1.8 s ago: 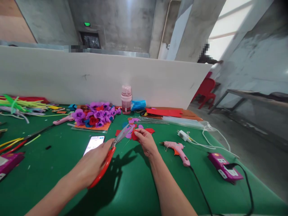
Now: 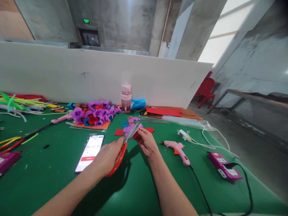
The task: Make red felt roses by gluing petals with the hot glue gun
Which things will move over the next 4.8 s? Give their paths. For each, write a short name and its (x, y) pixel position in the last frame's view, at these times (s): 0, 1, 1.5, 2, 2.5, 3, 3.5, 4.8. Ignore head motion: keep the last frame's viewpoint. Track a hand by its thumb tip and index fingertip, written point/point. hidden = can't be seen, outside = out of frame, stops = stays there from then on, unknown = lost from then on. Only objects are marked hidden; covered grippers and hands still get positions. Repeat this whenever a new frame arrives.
red-handled scissors: (124, 144) (110, 142) (91, 148) (70, 155) (45, 163) stops
red felt petal: (136, 135) (136, 133) (137, 132) (142, 129) (139, 128) (134, 128) (133, 131) (131, 143)
wire stem with red felt bud: (126, 145) (126, 145) (126, 145) (125, 139) (124, 132) (123, 126) (123, 126) (127, 135)
left hand: (119, 150)/(125, 145) (108, 148)/(113, 139) unknown
right hand: (136, 129)/(135, 129) (136, 129)/(136, 130) (138, 129)/(139, 129) (143, 127)/(146, 128) (141, 128)/(140, 128) (136, 129)/(137, 130) (135, 130)/(135, 131) (178, 132)/(173, 133)

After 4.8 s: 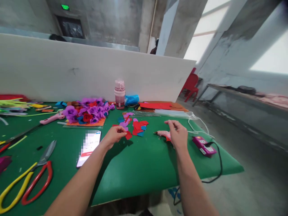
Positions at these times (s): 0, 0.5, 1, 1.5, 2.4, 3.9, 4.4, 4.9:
pink hot glue gun: (166, 135) (168, 136) (157, 141) (145, 143) (142, 144) stops
red felt petal: (129, 136) (129, 144) stops
wire stem with red felt bud: (126, 128) (128, 134) (128, 138) hidden hidden hidden hidden hidden
left hand: (129, 133)/(126, 134) (129, 142)/(127, 142) (129, 143)/(127, 143) stops
right hand: (169, 122)/(165, 123) (172, 141)/(172, 140) (158, 144)/(156, 149) (145, 149)/(145, 152) (142, 149)/(142, 150) (141, 149)/(140, 148) unknown

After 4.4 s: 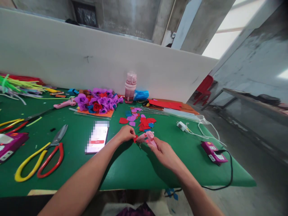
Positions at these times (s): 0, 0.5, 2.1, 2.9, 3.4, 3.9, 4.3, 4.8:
pink hot glue gun: (149, 138) (150, 138) (155, 136) (151, 138) (149, 139) (150, 139) (151, 139) (154, 137)

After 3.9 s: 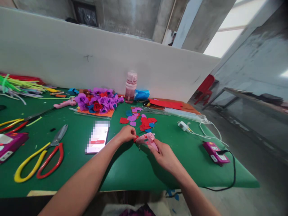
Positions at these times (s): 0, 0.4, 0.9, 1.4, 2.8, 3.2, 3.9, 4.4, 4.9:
pink hot glue gun: (151, 139) (152, 139) (155, 137) (154, 137) (173, 132) (175, 134) stops
red felt petal: (136, 139) (137, 139) (137, 139) (137, 140) (137, 125) (131, 122) (137, 121) (142, 116) (141, 116)
wire stem with red felt bud: hidden hidden hidden hidden (132, 114) (131, 113) (129, 111) (138, 122) (137, 121)
left hand: (135, 138)/(135, 138) (135, 137)/(135, 138) (135, 138)/(136, 138) (135, 137)/(136, 138) (136, 122)/(135, 124) (130, 121)/(131, 122) (131, 117)/(131, 119) (140, 123)/(137, 127) (140, 125)/(137, 127)

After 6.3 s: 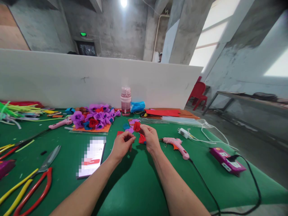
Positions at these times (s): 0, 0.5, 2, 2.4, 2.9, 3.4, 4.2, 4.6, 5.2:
red felt petal: (137, 127) (135, 127) (128, 132) (126, 131) (126, 131) (126, 131) (129, 128) (128, 129) (127, 129)
wire stem with red felt bud: (134, 133) (133, 134) hidden hidden hidden hidden (126, 137) (126, 137) hidden
left hand: (138, 137)/(134, 140) (137, 137)/(133, 140) (127, 128)/(124, 130) (126, 128)/(124, 130) (126, 128)/(123, 129) (126, 128)/(123, 130) (128, 131)/(129, 129) (128, 131)/(128, 130) (128, 131)/(126, 131)
right hand: (140, 126)/(137, 127) (139, 125)/(135, 127) (125, 139)/(126, 134) (125, 138)/(125, 133) (126, 136)/(126, 134) (125, 137)/(125, 135) (129, 134)/(129, 133) (128, 135)/(130, 134) (126, 134)/(128, 134)

